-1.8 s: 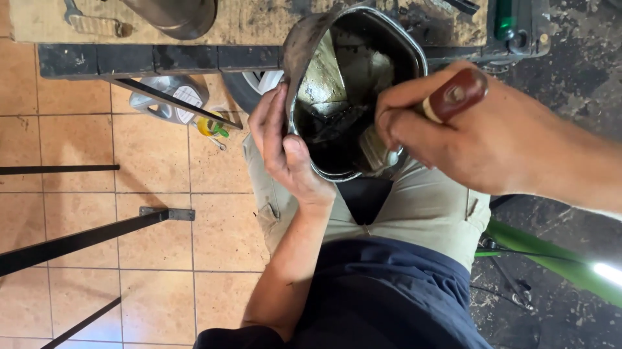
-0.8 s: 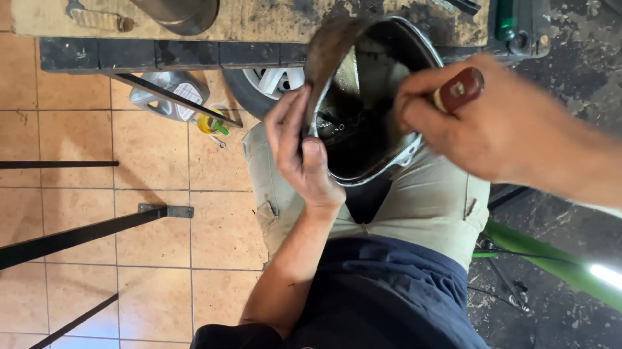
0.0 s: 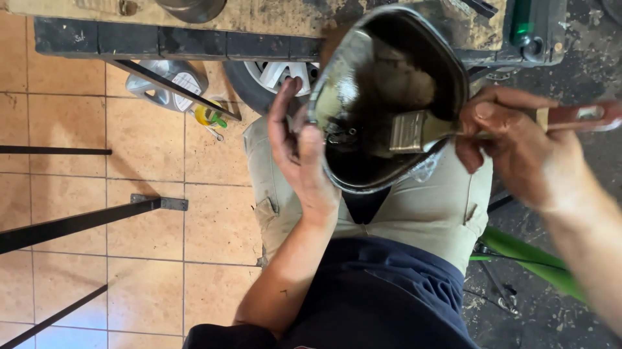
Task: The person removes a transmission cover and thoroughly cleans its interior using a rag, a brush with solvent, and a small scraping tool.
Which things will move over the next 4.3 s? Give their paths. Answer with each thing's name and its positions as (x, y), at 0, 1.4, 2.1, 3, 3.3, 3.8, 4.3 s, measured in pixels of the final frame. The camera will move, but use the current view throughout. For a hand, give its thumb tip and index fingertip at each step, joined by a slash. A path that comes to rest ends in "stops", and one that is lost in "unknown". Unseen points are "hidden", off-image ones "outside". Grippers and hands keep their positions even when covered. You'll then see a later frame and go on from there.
metal transmission cover: (387, 99) (389, 95) (383, 102) (367, 107) (379, 104) (366, 113) (354, 112)
paintbrush with red-tipped handle: (481, 126) (398, 185) (408, 174) (433, 167) (401, 154) (441, 170) (456, 145)
left hand: (311, 132)/(286, 87) (337, 151)/(315, 96) (332, 158)/(311, 105) (319, 153)/(303, 106) (326, 153)/(313, 102) (313, 152)/(304, 106) (299, 149)/(294, 105)
right hand: (489, 110)/(475, 142) (386, 173)/(396, 178) (398, 160)/(413, 170) (415, 149)/(431, 156) (393, 155)/(415, 175) (422, 169)/(435, 168) (455, 168)/(462, 170)

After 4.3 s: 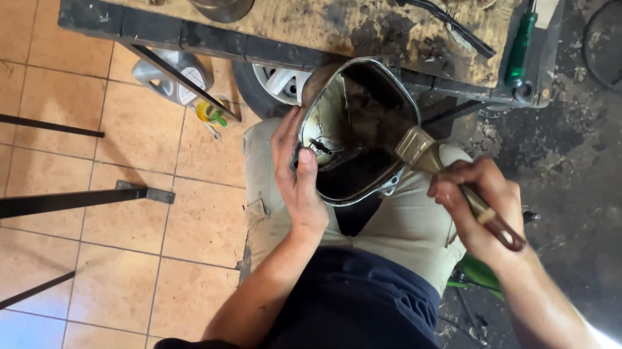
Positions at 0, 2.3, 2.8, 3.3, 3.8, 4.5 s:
metal transmission cover: (358, 130) (284, 131) (293, 147) (275, 144) (232, 140) (221, 146)
paintbrush with red-tipped handle: (445, 174) outside stops
small black scrub brush: (451, 23) (451, 23) (438, 19) (421, 43) (349, 23) (354, 31)
left hand: (303, 156)/(301, 116) (212, 150)/(232, 119) (221, 159)/(242, 130) (200, 160)/(229, 127) (159, 162)/(191, 134) (148, 168)/(177, 138)
right hand: (443, 193)/(449, 196) (522, 25)/outside (468, 49)/(469, 24) (460, 71)/(448, 61) (375, 50)/(363, 21) (392, 73)/(367, 34)

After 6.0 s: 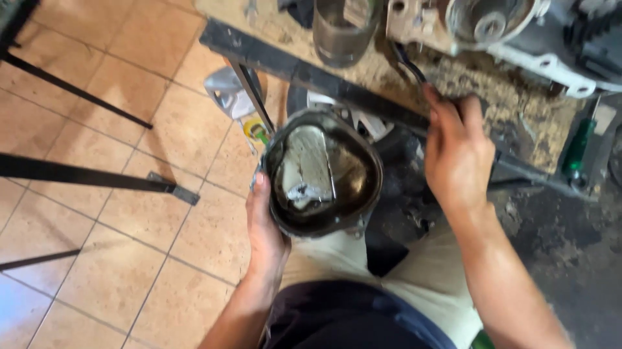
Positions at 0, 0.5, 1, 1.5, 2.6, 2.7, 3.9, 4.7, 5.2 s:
metal transmission cover: (321, 173) (327, 176) (342, 180) (426, 195) (520, 201) (517, 200) (508, 154) stops
small black scrub brush: (418, 76) (429, 73) (459, 117) (527, 198) (479, 232) (463, 234) (492, 199) (489, 184) (497, 181)
left hand: (259, 162)/(274, 154) (267, 175)/(288, 156) (284, 178)/(304, 163) (369, 180)/(376, 160) (474, 246)/(454, 179) (474, 244)/(452, 177) (486, 210)/(464, 158) (490, 211)/(468, 159) (494, 212)/(472, 161)
right hand: (436, 116)/(425, 95) (443, 101)/(435, 72) (482, 160)/(480, 138) (548, 240)/(544, 214) (518, 273)/(497, 246) (500, 276)/(479, 246) (528, 229)/(513, 221) (540, 211)/(528, 181) (536, 213)/(525, 195)

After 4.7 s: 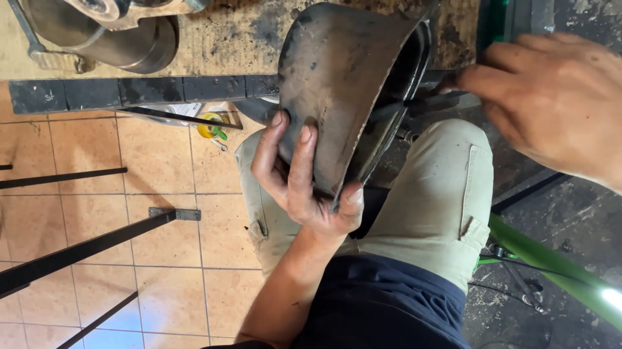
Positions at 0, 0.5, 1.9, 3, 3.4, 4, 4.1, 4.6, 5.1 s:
metal transmission cover: (352, 95) (355, 94) (359, 95) (365, 95) (367, 94) (372, 96) (369, 97) stops
small black scrub brush: (416, 103) (413, 102) (408, 118) (412, 115) (407, 113) (399, 113) (386, 107) (392, 111) (403, 125)
left hand: (352, 190)/(305, 131) (360, 187)/(312, 131) (361, 186)/(315, 133) (358, 182)/(315, 129) (363, 182)/(317, 129) (369, 185)/(325, 134) (363, 182)/(317, 131) (355, 178)/(312, 127) (357, 175)/(312, 126)
right hand: (483, 112)/(457, 81) (467, 127)/(446, 109) (457, 130)/(438, 116) (459, 123)/(437, 119) (457, 124)/(433, 113) (443, 126)/(414, 112) (437, 111)/(399, 102) (440, 132)/(414, 111) (461, 123)/(445, 115)

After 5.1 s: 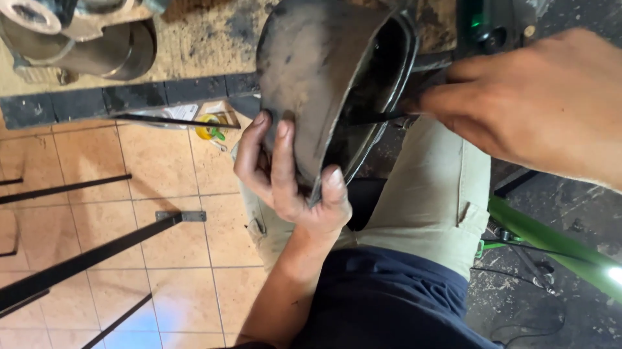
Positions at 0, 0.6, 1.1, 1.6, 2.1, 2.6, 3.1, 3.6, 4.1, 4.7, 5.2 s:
metal transmission cover: (334, 91) (334, 88) (335, 89) (329, 88) (327, 89) (324, 85) (324, 76) (321, 80) (322, 77) (322, 69) (318, 75)
small black scrub brush: (384, 117) (365, 102) (362, 97) (376, 92) (391, 94) (394, 73) (384, 76) (405, 31) (393, 66) (372, 10) (358, 60)
left hand: (330, 173)/(282, 127) (330, 173)/(282, 126) (324, 171)/(279, 122) (318, 169)/(272, 120) (317, 170)/(273, 120) (312, 165)/(267, 115) (313, 147)/(267, 93) (304, 134)/(259, 77) (297, 129)/(266, 68) (289, 127)/(256, 67) (282, 127)/(245, 71)
right hand: (441, 112)/(426, 105) (403, 115)/(383, 96) (409, 110)/(385, 91) (425, 104)/(402, 87) (450, 84)/(417, 78) (465, 77)/(424, 57) (427, 84)/(435, 79) (435, 20)/(432, 20) (408, 68)/(409, 62) (398, 6)/(423, 2) (387, 61)/(408, 53)

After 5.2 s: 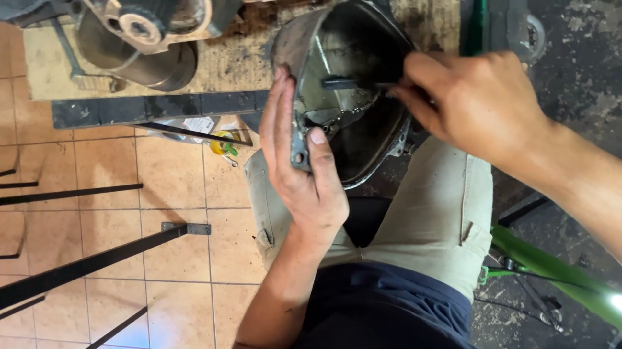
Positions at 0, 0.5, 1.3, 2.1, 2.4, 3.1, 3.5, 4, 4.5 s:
metal transmission cover: (345, 92) (351, 89) (361, 94) (359, 96) (359, 95) (360, 89) (361, 91) stops
small black scrub brush: (374, 85) (381, 38) (383, 45) (396, 55) (387, 55) (375, 57) (372, 59) (382, 62) (417, 63)
left hand: (312, 133)/(285, 86) (324, 135)/(301, 92) (324, 136)/(301, 93) (319, 134)/(296, 92) (319, 134)/(295, 91) (320, 130)/(293, 87) (319, 131)/(292, 89) stops
right hand: (399, 87)/(418, 81) (394, 42)/(423, 41) (397, 49)/(433, 52) (415, 56)/(447, 61) (408, 55)/(430, 66) (388, 65)/(416, 69) (385, 64)/(414, 67) (403, 70)/(427, 77) (434, 67)/(468, 80)

